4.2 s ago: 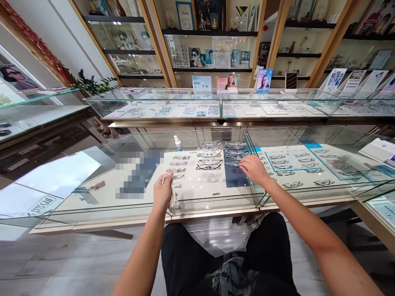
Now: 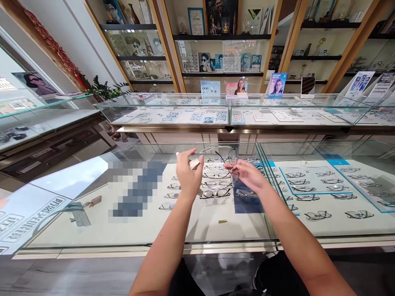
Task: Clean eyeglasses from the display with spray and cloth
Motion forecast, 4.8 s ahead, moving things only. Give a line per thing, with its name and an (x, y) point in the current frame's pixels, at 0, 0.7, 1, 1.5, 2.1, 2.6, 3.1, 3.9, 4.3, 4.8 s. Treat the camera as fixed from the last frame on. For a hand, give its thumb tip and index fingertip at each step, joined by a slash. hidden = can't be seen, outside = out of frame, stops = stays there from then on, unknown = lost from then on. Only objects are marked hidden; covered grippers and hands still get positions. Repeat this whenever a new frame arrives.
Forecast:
black thin-framed eyeglasses: (223, 160) (230, 165) (246, 154) (244, 155) (245, 156) (229, 163) (220, 170) (234, 163) stops
beige cleaning cloth: (193, 164) (218, 176) (186, 175) (187, 188) (191, 184) (201, 192) (206, 192) (197, 185) (191, 184) (188, 181)
small white spray bottle: (181, 161) (181, 161) (181, 161) (181, 161) (186, 158) (194, 169) (208, 174) (194, 157) (186, 162) (190, 162)
left hand: (201, 156)/(198, 150) (225, 172)/(229, 168) (187, 153)/(178, 149) (189, 161)/(182, 161) (194, 163)/(192, 160) (186, 153)/(199, 179) (213, 165)/(210, 183) (199, 158)/(200, 161) (193, 161)/(190, 165) (194, 161)/(188, 164)
right hand: (234, 165)/(237, 169) (242, 161)/(240, 162) (248, 155)/(247, 159) (245, 158)/(245, 159) (246, 158)/(245, 158) (229, 171)/(230, 173) (223, 176)/(225, 178) (235, 164)/(236, 165) stops

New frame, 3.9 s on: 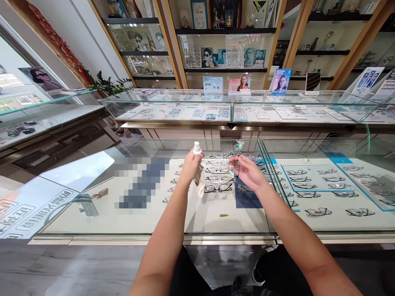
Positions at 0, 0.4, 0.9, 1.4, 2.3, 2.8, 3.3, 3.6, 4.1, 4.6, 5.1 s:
black thin-framed eyeglasses: (236, 158) (236, 156) (236, 156) (239, 151) (235, 124) (236, 125) (241, 119) (243, 118) (240, 119) stops
beige cleaning cloth: (199, 179) (194, 178) (191, 176) (196, 172) (218, 155) (224, 153) (230, 153) (234, 152) (239, 157) (243, 155) (240, 159)
small white spray bottle: (197, 151) (189, 156) (193, 157) stops
left hand: (201, 153)/(203, 156) (195, 157)/(192, 160) (196, 156)/(191, 159) unknown
right hand: (238, 159)/(238, 160) (239, 158)/(239, 159) (239, 158)/(239, 159) (241, 151)/(241, 153) (235, 127)/(235, 131) (236, 127)/(235, 131) (243, 121)/(244, 125) (246, 119)/(245, 124) (241, 122)/(241, 128) (244, 122)/(244, 129) (238, 123)/(234, 126)

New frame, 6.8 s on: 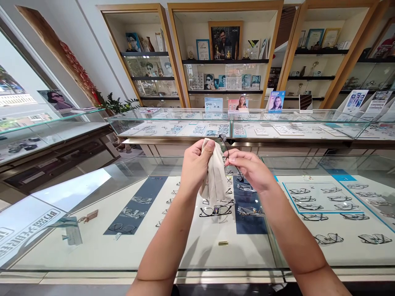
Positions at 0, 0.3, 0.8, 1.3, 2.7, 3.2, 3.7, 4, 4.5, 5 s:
black thin-framed eyeglasses: (226, 156) (228, 154) (227, 156) (225, 156) (229, 157) (226, 156) (242, 152) (240, 162) (232, 146) (229, 141)
beige cleaning cloth: (215, 174) (219, 172) (218, 176) (220, 178) (222, 180) (221, 180) (191, 160) (209, 163) (195, 159) (192, 159)
left hand: (216, 139)/(215, 151) (228, 150)/(223, 148) (233, 157)/(220, 158) (219, 143)/(220, 158) (225, 149)/(223, 157) (213, 139)/(216, 158) (205, 143)/(200, 140) (239, 174)/(229, 140) (228, 158)/(207, 133) (223, 150)/(198, 133)
right hand: (228, 160)/(227, 165) (231, 157)/(229, 161) (224, 164)/(230, 171) (227, 163)/(229, 170) (231, 161)/(234, 167) (225, 164)/(230, 170) (245, 153)/(246, 161) (242, 161)/(248, 172) (253, 156)/(258, 145) (247, 155)/(260, 136)

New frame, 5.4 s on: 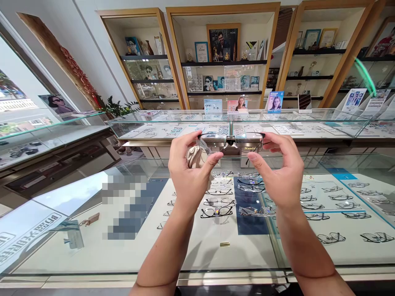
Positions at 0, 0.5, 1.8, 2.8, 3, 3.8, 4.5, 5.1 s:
beige cleaning cloth: (197, 158) (197, 160) (196, 159) (196, 158) (197, 159) (200, 162) (204, 164) (199, 164)
right hand: (247, 152)/(258, 135) (248, 152)/(259, 136) (249, 153)/(259, 134) (251, 155)/(257, 128) (252, 156)/(257, 128) (272, 144)/(268, 138) (266, 139)/(264, 144) (258, 139)/(256, 145)

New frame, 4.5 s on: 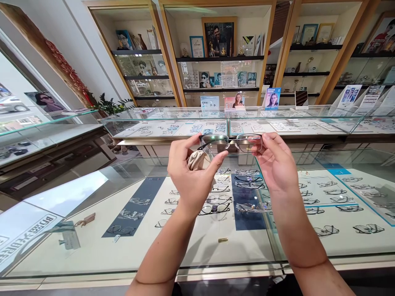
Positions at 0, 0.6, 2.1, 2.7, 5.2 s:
black thin-framed eyeglasses: (231, 142) (224, 141) (232, 146) (242, 145) (247, 189)
beige cleaning cloth: (199, 162) (193, 162) hidden (215, 195) (152, 188)
left hand: (226, 150)/(203, 134) (221, 149)/(195, 133) unknown
right hand: (261, 136)/(259, 140) (254, 136)/(252, 142) (238, 157)/(238, 156) (247, 161)/(247, 160) (253, 188)/(251, 191)

